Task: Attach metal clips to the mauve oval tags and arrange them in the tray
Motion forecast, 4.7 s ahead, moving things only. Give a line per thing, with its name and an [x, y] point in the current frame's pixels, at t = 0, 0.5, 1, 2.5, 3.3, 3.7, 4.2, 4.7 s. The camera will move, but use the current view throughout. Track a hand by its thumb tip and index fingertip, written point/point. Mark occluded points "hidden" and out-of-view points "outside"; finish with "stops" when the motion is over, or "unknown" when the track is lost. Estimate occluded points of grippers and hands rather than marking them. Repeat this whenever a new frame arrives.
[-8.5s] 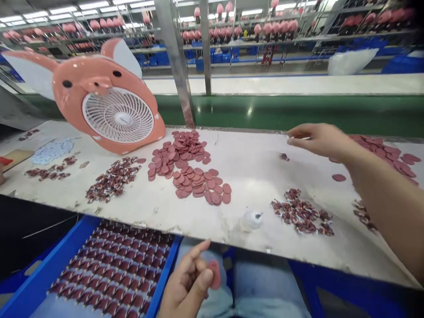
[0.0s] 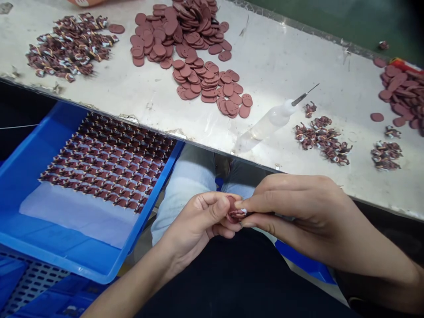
mauve oval tag: [231, 208] [236, 229] [235, 225] [222, 201] [216, 199] [174, 173] [103, 185] [30, 199]
small brown and white clip: [238, 213] [253, 255] [250, 249] [229, 203] [224, 202] [165, 189] [93, 186] [18, 200]
left hand: [232, 196]/[244, 208] [242, 230]/[245, 215] [238, 225]/[242, 212] [216, 188]/[232, 197] [205, 181]/[234, 190] [184, 194]/[177, 192] [105, 181]/[115, 183] [31, 196]/[24, 198]
right hand: [248, 222]/[241, 220] [261, 252]/[244, 254] [259, 252]/[236, 243] [244, 215]/[237, 188] [231, 208]/[221, 200] [191, 192]/[184, 182] [158, 206]/[148, 205] [182, 196]/[172, 195]

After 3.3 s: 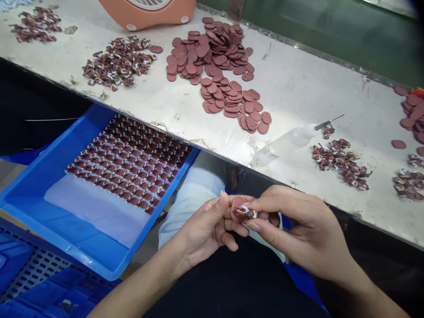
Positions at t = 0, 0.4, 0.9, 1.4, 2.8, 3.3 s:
mauve oval tag: [238, 209] [201, 180] [129, 183] [57, 187] hidden [42, 169]
small brown and white clip: [246, 213] [192, 194] [121, 183] [48, 187] hidden [34, 166]
left hand: [228, 191]/[252, 202] [208, 201]/[198, 198] [131, 179]/[137, 181] [58, 184]/[52, 186] [51, 157]/[48, 157] [214, 108]/[206, 100]
right hand: [252, 220]/[244, 211] [211, 199]/[206, 189] [177, 208]/[169, 207] [198, 202]/[189, 200] [245, 189]/[236, 183] [274, 161]/[303, 139]

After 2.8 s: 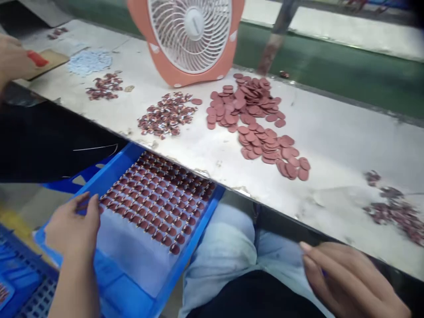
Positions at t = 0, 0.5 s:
left hand: [100, 195]/[95, 192] [257, 154]/[247, 145]
right hand: [303, 248]/[300, 246] [330, 214]/[358, 190]

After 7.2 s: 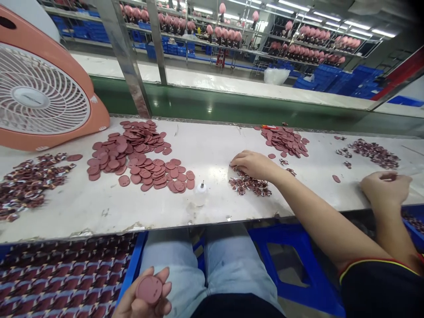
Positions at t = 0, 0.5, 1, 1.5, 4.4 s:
mauve oval tag: hidden [152, 288] [176, 308] outside [159, 313]
small brown and white clip: [234, 167] [237, 150] [179, 297] outside outside
right hand: [232, 169]/[231, 165] [232, 152]/[231, 153] [199, 287]/[178, 292] [188, 310]/[177, 311] outside

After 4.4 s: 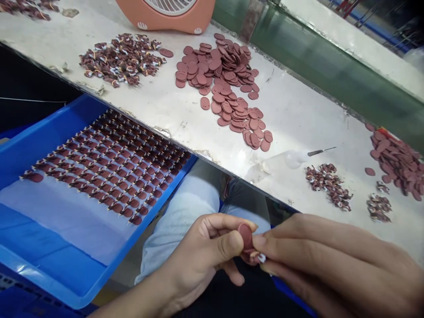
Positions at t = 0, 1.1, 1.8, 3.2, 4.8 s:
mauve oval tag: [246, 238] [246, 245] [233, 227] [239, 234] [248, 239]
small brown and white clip: [257, 257] [254, 259] [235, 223] [243, 228] [263, 260]
left hand: [246, 234]/[254, 233] [248, 239]/[252, 241] [226, 214]/[237, 223] [235, 218]/[238, 229] [239, 235]/[255, 229]
right hand: [272, 269]/[253, 259] [269, 271]/[258, 264] [264, 233]/[253, 217] [253, 237]/[245, 237] [271, 271]/[256, 255]

